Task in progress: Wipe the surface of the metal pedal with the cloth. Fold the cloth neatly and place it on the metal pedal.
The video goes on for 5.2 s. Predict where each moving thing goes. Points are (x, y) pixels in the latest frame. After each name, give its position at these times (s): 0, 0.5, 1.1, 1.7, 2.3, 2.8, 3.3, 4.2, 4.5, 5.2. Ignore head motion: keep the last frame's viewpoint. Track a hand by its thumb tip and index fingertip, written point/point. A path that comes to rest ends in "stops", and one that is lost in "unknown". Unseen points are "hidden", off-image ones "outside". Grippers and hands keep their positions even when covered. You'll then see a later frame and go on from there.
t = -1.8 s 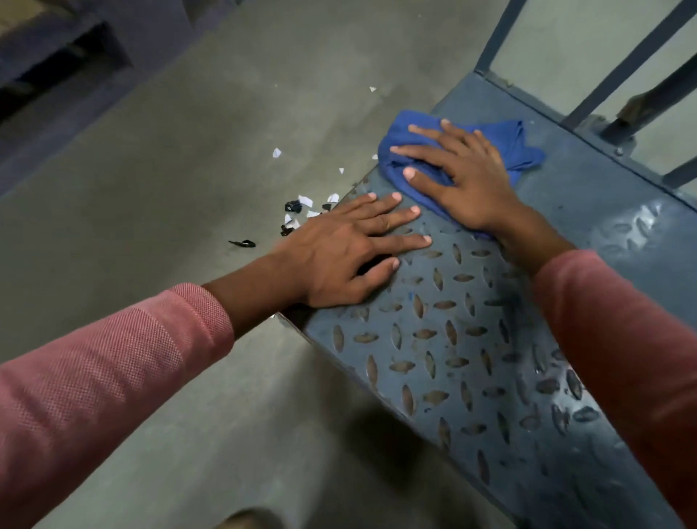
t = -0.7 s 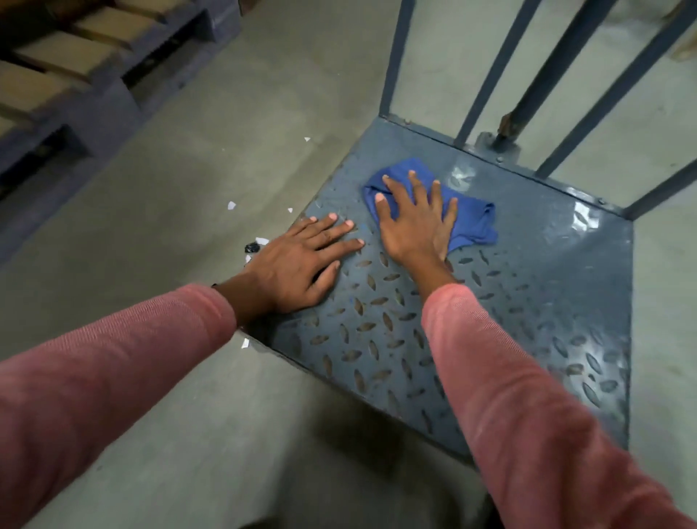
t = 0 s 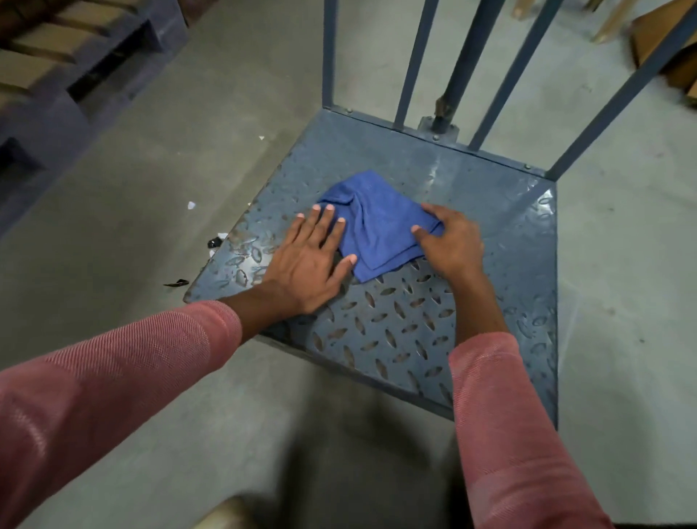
blue cloth: (379, 224) (373, 231) (376, 229) (371, 234) (371, 276) (370, 276) (348, 275) (350, 285) (353, 285) (352, 270)
left hand: (353, 256)/(336, 221) (351, 223)/(339, 226) (355, 207)/(349, 217) (353, 253)/(332, 257) (312, 315)/(282, 309) (365, 283)/(351, 239) (329, 268)/(350, 226) (322, 293)/(304, 274) (315, 288)/(303, 285) (323, 266)/(308, 237)
right hand: (411, 225)/(420, 208) (416, 233)/(421, 220) (418, 223)/(420, 221) (407, 241)/(416, 238) (408, 281)/(417, 297) (377, 257)/(383, 227) (374, 248)/(372, 231) (391, 283)/(392, 257) (395, 273)/(392, 260) (396, 242)/(394, 229)

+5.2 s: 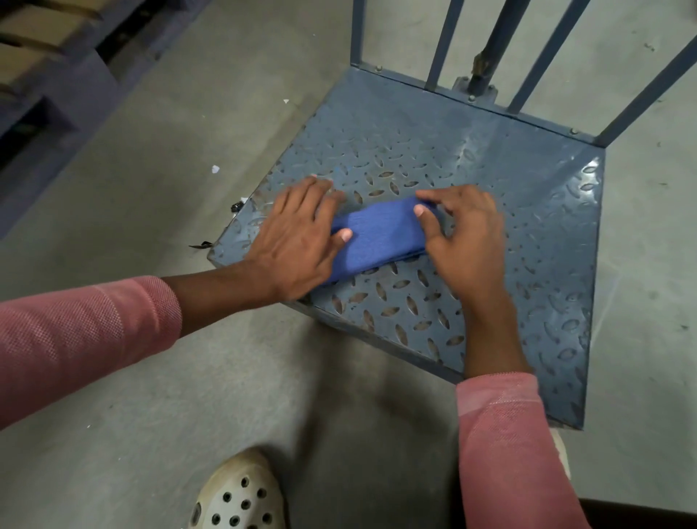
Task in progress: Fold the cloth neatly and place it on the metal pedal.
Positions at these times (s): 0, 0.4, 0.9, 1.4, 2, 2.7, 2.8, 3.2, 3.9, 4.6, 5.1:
blue cloth: (376, 235) (359, 229) (358, 229) (337, 200) (338, 208) (347, 215) (347, 215) (351, 207) (343, 199) (346, 202) (351, 199)
left hand: (346, 228)/(331, 200) (341, 221)/(325, 174) (344, 244)/(349, 194) (310, 188)/(316, 149) (314, 194)/(336, 161) (337, 244)/(331, 220) (353, 261)/(343, 229) (378, 251)/(354, 203) (345, 252)/(341, 228) (381, 306)/(359, 238) (363, 274)/(363, 228)
right hand: (424, 206)/(422, 193) (382, 210)/(385, 187) (378, 203)/(383, 172) (357, 226)/(355, 189) (327, 238)/(342, 194) (365, 180)/(360, 164) (351, 170)/(340, 153) (400, 206)/(349, 196) (366, 233)/(351, 208) (345, 221)/(325, 189) (367, 201)/(341, 172)

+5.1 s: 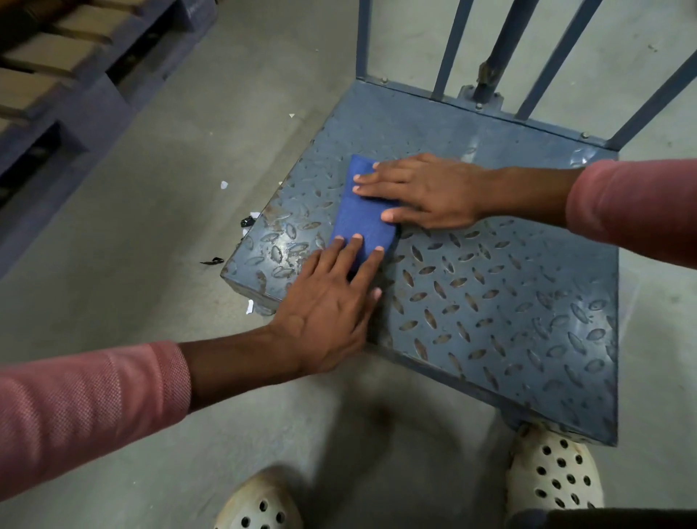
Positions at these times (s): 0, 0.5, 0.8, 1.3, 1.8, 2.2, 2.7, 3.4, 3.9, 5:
blue cloth: (365, 213) (367, 210) (368, 207) (394, 223) (397, 230) (396, 230) (401, 233) (574, 237) (675, 318) (599, 330)
left hand: (380, 289)/(377, 242) (377, 272)/(388, 237) (369, 271)/(383, 235) (399, 294)/(400, 260) (392, 293)/(396, 264) (390, 293)/(393, 271) (375, 284)/(399, 261) (527, 304)/(550, 287) (687, 386)/outside (643, 410)/(624, 381)
right hand: (381, 215)/(353, 186) (384, 216)/(349, 213) (392, 205)/(357, 209) (415, 229)/(393, 226) (422, 212)/(377, 230) (407, 237)/(375, 230) (418, 214)/(388, 223) (633, 208)/(558, 227) outside/(669, 309) (636, 328)/(600, 321)

